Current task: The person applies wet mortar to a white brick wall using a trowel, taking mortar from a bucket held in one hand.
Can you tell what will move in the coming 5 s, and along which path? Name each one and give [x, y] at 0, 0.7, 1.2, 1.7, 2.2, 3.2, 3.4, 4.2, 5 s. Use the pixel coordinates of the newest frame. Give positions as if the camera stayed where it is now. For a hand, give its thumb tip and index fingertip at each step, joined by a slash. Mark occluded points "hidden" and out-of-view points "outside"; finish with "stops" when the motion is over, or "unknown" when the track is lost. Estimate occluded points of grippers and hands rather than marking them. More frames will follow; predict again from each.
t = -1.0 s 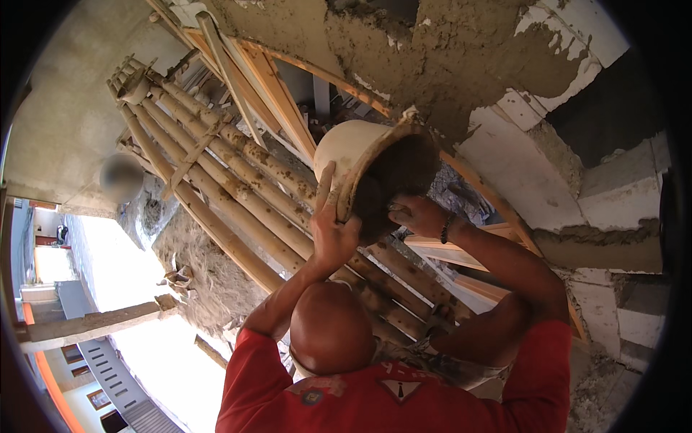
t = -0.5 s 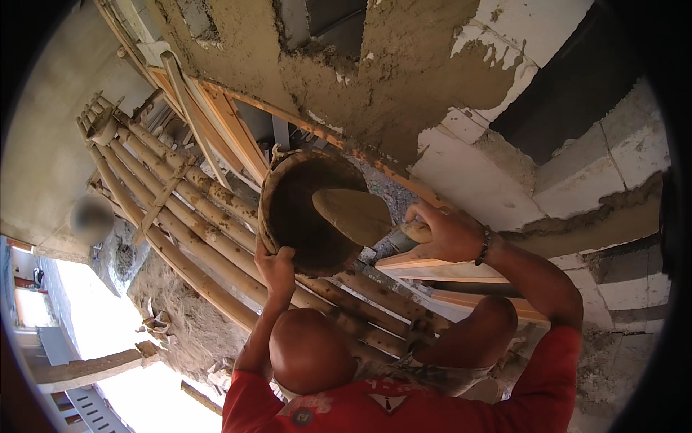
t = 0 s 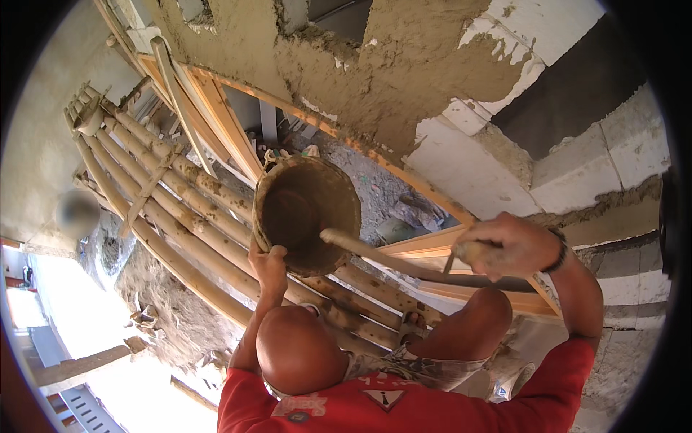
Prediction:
mortar-stained white bucket: [307, 214] [311, 204] [312, 195] [319, 195] [320, 195] [304, 181] [301, 186] [303, 173] [310, 184]
pointed trowel with wooden handle: [411, 265] [358, 233] [328, 209] [358, 200] [353, 204] [330, 206] [332, 175] hidden [327, 210]
left hand: [282, 245]/[273, 224] [284, 246]/[275, 226] [278, 237]/[269, 211] [291, 236]/[274, 198] [294, 234]/[275, 199] [300, 224]/[276, 191] [293, 230]/[270, 195] [310, 210]/[292, 174] [295, 214]/[272, 181]
right hand: [480, 257]/[469, 238] [380, 257]/[375, 247] [354, 226]/[340, 210] [379, 216]/[365, 199] [375, 224]/[362, 203] [339, 227]/[337, 206] [346, 210]/[341, 189] [349, 175]/[350, 165] [350, 220]/[347, 217]

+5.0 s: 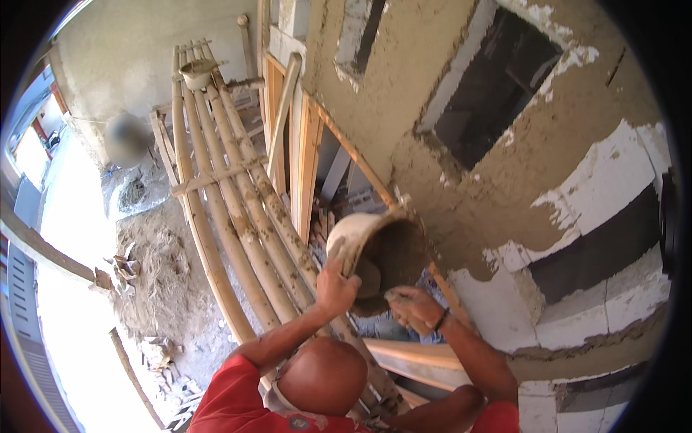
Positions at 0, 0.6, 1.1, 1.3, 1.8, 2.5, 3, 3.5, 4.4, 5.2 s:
mortar-stained white bucket: [377, 260] [361, 261] [362, 266] [362, 268] [361, 276] [377, 277] [379, 272] [378, 266] [353, 270] [323, 269]
pointed trowel with wooden handle: [375, 286] [441, 288] [476, 333] [509, 316] [453, 313] [379, 281] [431, 273] [390, 319] [438, 355] [424, 339]
left hand: [353, 277]/[349, 242] [326, 279]/[325, 255] [328, 282]/[330, 261] [327, 283]/[329, 263] [328, 292]/[328, 271] [333, 289]/[338, 269] [340, 290]/[349, 255] [342, 287]/[350, 251] [320, 283]/[319, 263] [301, 292]/[294, 276]
right hand: [391, 302]/[387, 298] [469, 321]/[465, 308] [527, 374]/[539, 339] [557, 336]/[559, 316] [486, 346]/[489, 332] [396, 305]/[389, 287] [437, 301]/[434, 281] [393, 327]/[389, 316] [495, 384]/[496, 353] [452, 354]/[446, 359]

